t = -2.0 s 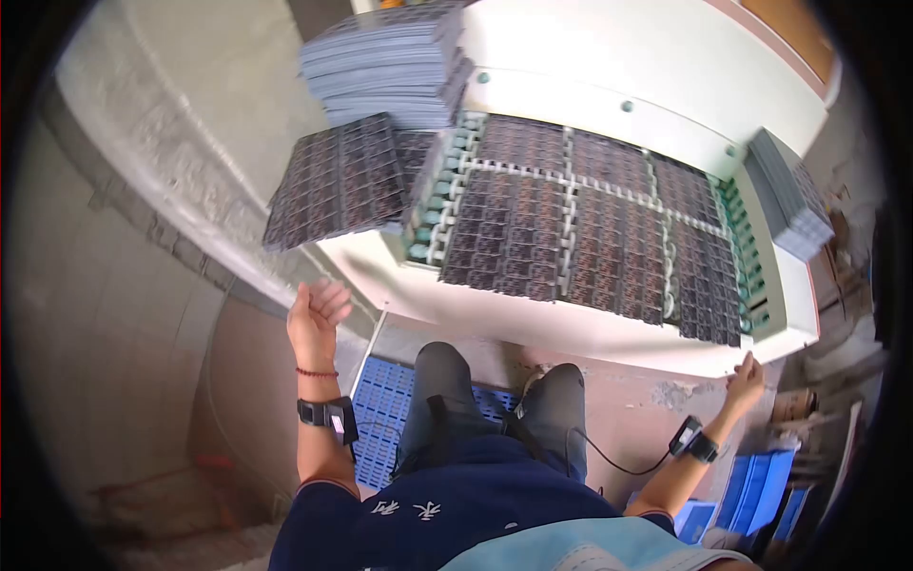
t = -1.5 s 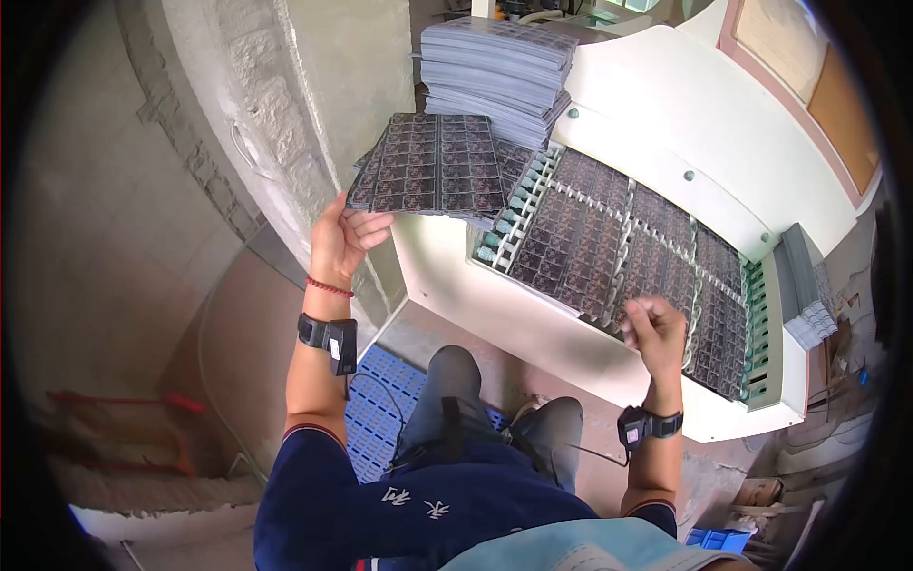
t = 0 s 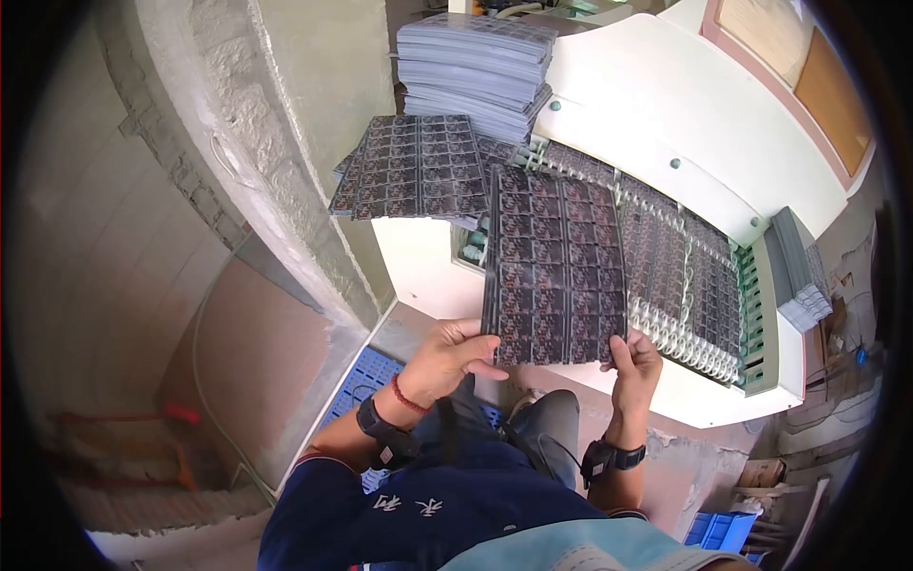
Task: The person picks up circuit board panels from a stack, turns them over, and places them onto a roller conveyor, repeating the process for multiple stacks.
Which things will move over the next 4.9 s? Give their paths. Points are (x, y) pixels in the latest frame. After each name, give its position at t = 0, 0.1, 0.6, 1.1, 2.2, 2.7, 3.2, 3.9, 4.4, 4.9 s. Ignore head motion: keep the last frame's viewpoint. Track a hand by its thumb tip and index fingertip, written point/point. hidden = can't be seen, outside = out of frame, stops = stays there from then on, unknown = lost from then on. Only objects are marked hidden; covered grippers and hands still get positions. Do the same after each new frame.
dark circuit board panel: hidden hidden hidden hidden (537, 295) (538, 277) (566, 205) stops
dark circuit board panel: hidden hidden hidden hidden (699, 340) (709, 303) stops
dark circuit board panel: hidden hidden hidden hidden hidden (686, 361) (722, 351) (716, 333) (716, 333) (718, 324)
dark circuit board panel: (558, 267) (582, 294) (569, 340) (562, 338) (634, 359) (660, 367) (706, 357) (727, 379) (577, 335) (536, 312)
left hand: (493, 337)/(508, 331) (519, 358)/(533, 355) (519, 385)/(528, 385) (509, 380)/(516, 374) (471, 316)/(479, 325) (472, 299)/(480, 307) (442, 299)/(459, 311) (353, 268)/(376, 271) (554, 404)/(569, 378) (490, 371)/(507, 351)
right hand: (615, 337)/(615, 331) (629, 367)/(629, 361) (612, 409)/(616, 398) (608, 403)/(610, 398) (672, 409)/(669, 406) (694, 410)/(689, 410) (733, 399)/(729, 398) (756, 427)/(752, 422) (650, 381)/(643, 375) (710, 376)/(718, 363)

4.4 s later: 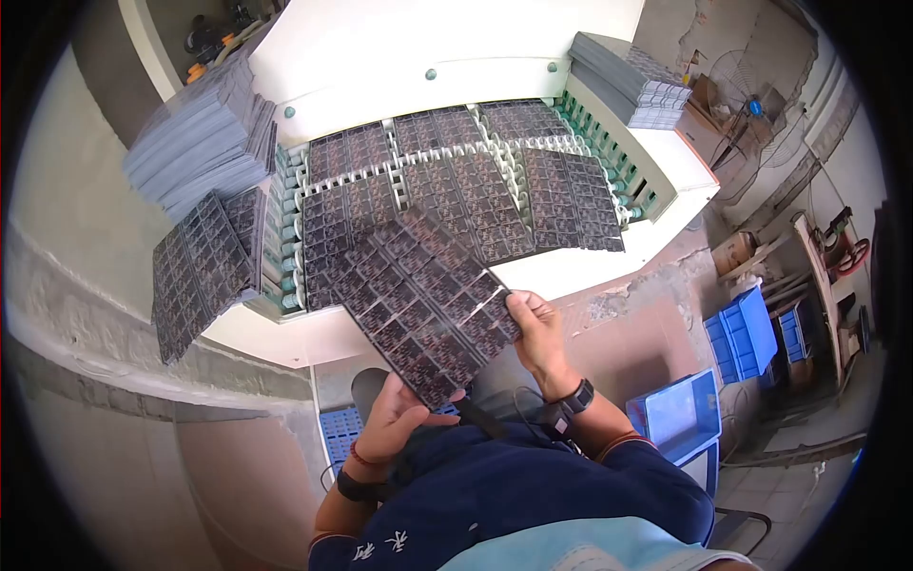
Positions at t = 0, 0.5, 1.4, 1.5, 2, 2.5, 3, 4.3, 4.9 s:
dark circuit board panel: (572, 200) (564, 187) (520, 168) stops
dark circuit board panel: (424, 303) (368, 308) (359, 358) (353, 364) (322, 380) (344, 341) (363, 313) (356, 275) (342, 252)
dark circuit board panel: (201, 274) (201, 274) (201, 274) (201, 274) (211, 266) (461, 297) (505, 272) (478, 239) (456, 217)
left hand: (419, 398)/(424, 359) (355, 401)/(360, 371) (355, 431)/(362, 408) (352, 433)/(360, 412) (334, 450)/(340, 424) (339, 409)/(352, 386) (329, 385)/(341, 364) (305, 353)/(343, 347) (295, 378)/(325, 363)
right hand: (518, 297)/(507, 297) (593, 238)/(593, 221) (414, 268)/(404, 250) (329, 277)/(326, 254) (258, 257)/(271, 259) (547, 313)/(545, 318) (583, 300)/(580, 306) (561, 275)/(556, 284) (524, 159)/(515, 148)

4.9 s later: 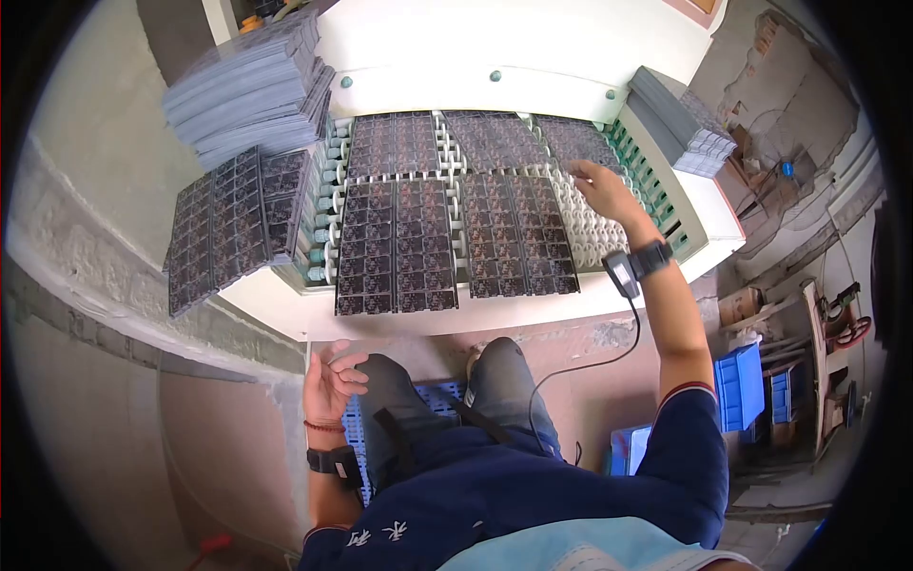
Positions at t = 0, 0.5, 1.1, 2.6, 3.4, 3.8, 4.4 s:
dark circuit board panel: (217, 228) (217, 228) (217, 228) (272, 225) (587, 174) (587, 168) (579, 149)
dark circuit board panel: hidden hidden hidden hidden hidden (417, 311) (495, 290)
left hand: (309, 354)/(342, 343) (281, 391)/(307, 377) (291, 389)/(316, 376) (235, 343)/(212, 326) unknown
right hand: (579, 180)/(572, 167) (542, 158)/(532, 148) (519, 154)/(511, 146) (340, 226)/(350, 234) (640, 208)/(635, 212) (624, 204)/(626, 203) (567, 328)/(561, 337)

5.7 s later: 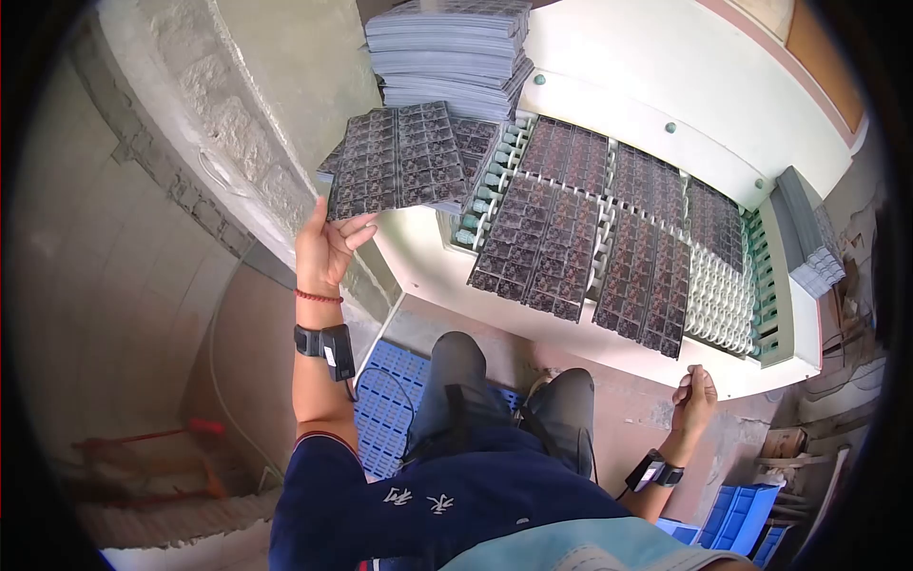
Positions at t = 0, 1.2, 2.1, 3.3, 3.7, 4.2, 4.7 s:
dark circuit board panel: (398, 158) (672, 306) (737, 286) (747, 250) stops
dark circuit board panel: hidden (580, 291) (563, 299) (570, 319) (566, 313) (542, 306) (535, 277)
dark circuit board panel: hidden (582, 292) (564, 300) (571, 320) (567, 314) (582, 317) (644, 326)
left hand: (313, 200)/(346, 202) (506, 329)/(526, 320) (484, 338)/(501, 334) (501, 359)/(512, 355) (487, 348)/(507, 349) (470, 336)/(491, 343) (453, 309)/(471, 312)
right hand: (702, 368)/(692, 370) (713, 378)/(707, 381) (749, 344)/(757, 341) (606, 394)/(603, 396) (599, 385)/(595, 389) (627, 386)/(620, 389) (679, 392)/(670, 399)

